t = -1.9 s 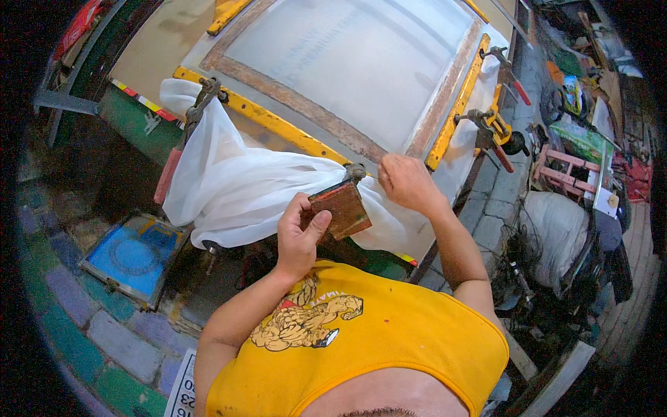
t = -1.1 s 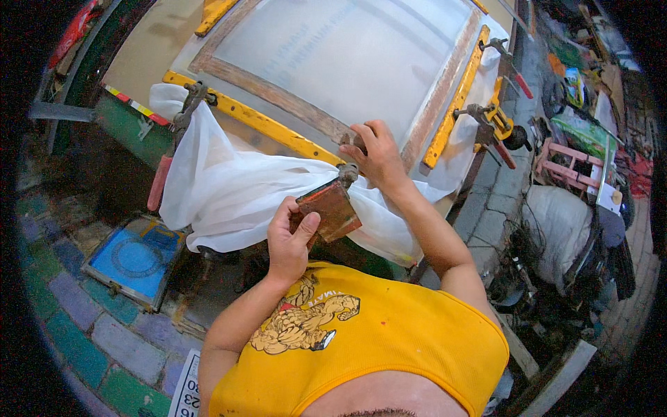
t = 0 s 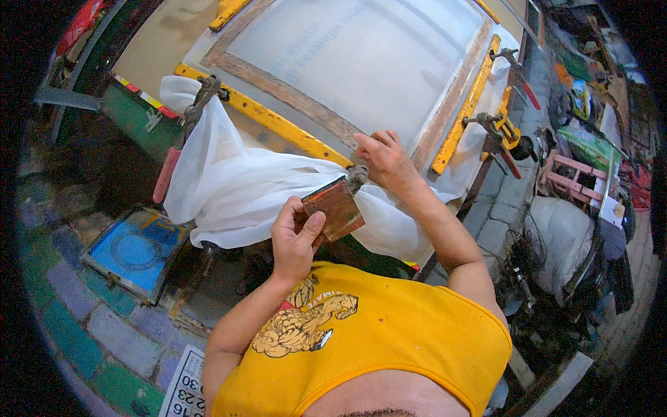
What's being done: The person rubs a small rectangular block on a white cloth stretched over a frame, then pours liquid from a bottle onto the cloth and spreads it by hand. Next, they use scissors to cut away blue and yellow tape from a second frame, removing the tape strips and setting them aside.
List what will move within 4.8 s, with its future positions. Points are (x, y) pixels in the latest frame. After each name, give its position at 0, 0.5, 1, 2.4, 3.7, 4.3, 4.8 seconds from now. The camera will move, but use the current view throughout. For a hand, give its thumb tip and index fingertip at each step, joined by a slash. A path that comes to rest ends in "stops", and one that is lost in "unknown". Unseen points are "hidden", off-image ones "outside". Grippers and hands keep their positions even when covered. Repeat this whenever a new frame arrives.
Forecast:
right hand: (364, 156)/(356, 136) (363, 149)/(370, 110) (363, 155)/(371, 114) (362, 145)/(385, 108) (364, 145)/(381, 107) (363, 153)/(377, 112) (382, 160)/(391, 139)

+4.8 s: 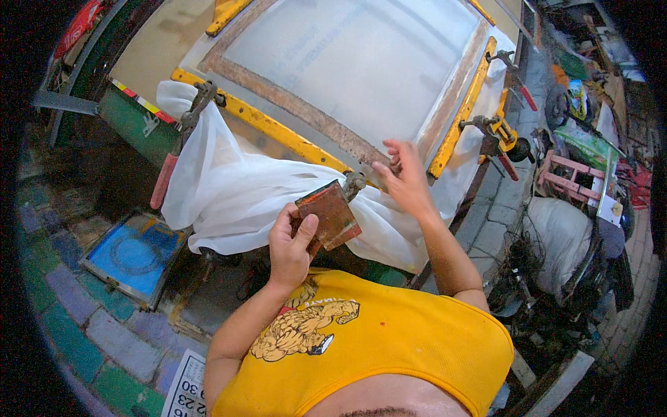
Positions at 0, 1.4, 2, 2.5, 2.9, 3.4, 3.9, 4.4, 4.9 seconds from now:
small brown rectangular block: (328, 215) (96, 249) (79, 207) (62, 137) (67, 107) (87, 60) (145, 2) outside outside
left hand: (311, 212)/(311, 215) (88, 250)/(94, 252) (67, 221)/(71, 222) (51, 151)/(52, 142) (56, 98)/(59, 95) (85, 37)/(82, 46) outside outside outside
right hand: (380, 166)/(389, 144) (120, 260)/(123, 236) (79, 210)/(79, 187) (61, 136)/(66, 120) (67, 107)/(74, 94) (84, 64)/(95, 55) (140, 4)/(151, 5) outside outside

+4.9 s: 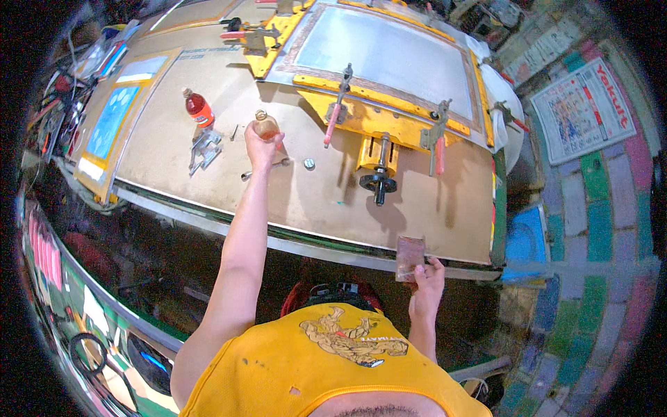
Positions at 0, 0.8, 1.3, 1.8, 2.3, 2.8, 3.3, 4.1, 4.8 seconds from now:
small brown rectangular block: (411, 259) (478, 315) (520, 329) (551, 279) (556, 212) (553, 166) (525, 108) (508, 100) (494, 83)
open glass bottle with orange label: (266, 127) (509, 292) (537, 336) (562, 290) (571, 229) (569, 180) (551, 110) (499, 45) (485, 48)
left hand: (282, 134)/(260, 122) (486, 294)/(489, 260) (515, 345)/(520, 331) (547, 304)/(548, 285) (562, 240)/(555, 222) (563, 188)/(555, 173) (534, 119)/(528, 113) (513, 102)/(513, 103) (498, 81)/(498, 83)
right hand: (418, 266)/(430, 257) (482, 324)/(490, 319) (519, 336)/(522, 337) (550, 293)/(552, 291) (554, 245)/(561, 229) (557, 190)/(560, 171) (543, 118)/(546, 102) (487, 45)/(491, 35) (467, 45)/(468, 46)

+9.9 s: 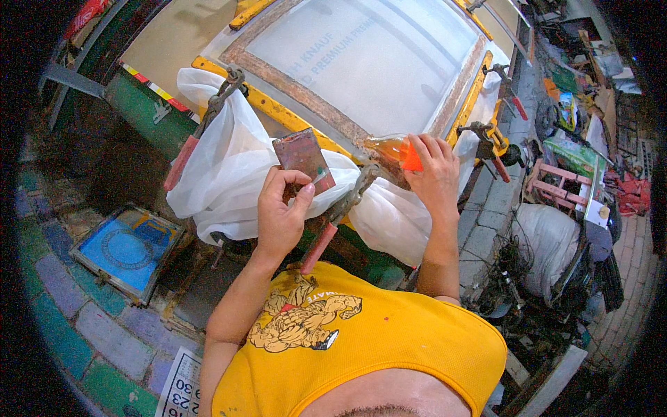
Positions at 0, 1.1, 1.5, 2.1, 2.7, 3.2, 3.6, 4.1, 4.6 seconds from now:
small brown rectangular block: (303, 163) (337, 132) (362, 132) (367, 142) (350, 111) (143, 122) (114, 115) (165, 79) (141, 73)
open glass bottle with orange label: (397, 152) (404, 160) (407, 162) (409, 163) (436, 144) (320, 119) (143, 92) (186, 67) (170, 60)
left hand: (309, 188)/(306, 184) (318, 145)/(317, 123) (338, 141)/(346, 120) (341, 149)/(353, 129) (327, 123)/(313, 102) (147, 154)/(143, 140) (118, 127)/(117, 124) (165, 89)/(169, 82) (163, 125)/(165, 119)
right hand: (412, 169)/(414, 136) (409, 179)/(422, 148) (410, 180)/(424, 149) (409, 181)/(425, 150) (416, 163)/(447, 131) (308, 149)/(354, 85) (137, 112)/(166, 70) (182, 78)/(206, 56) (218, 122)/(229, 113)

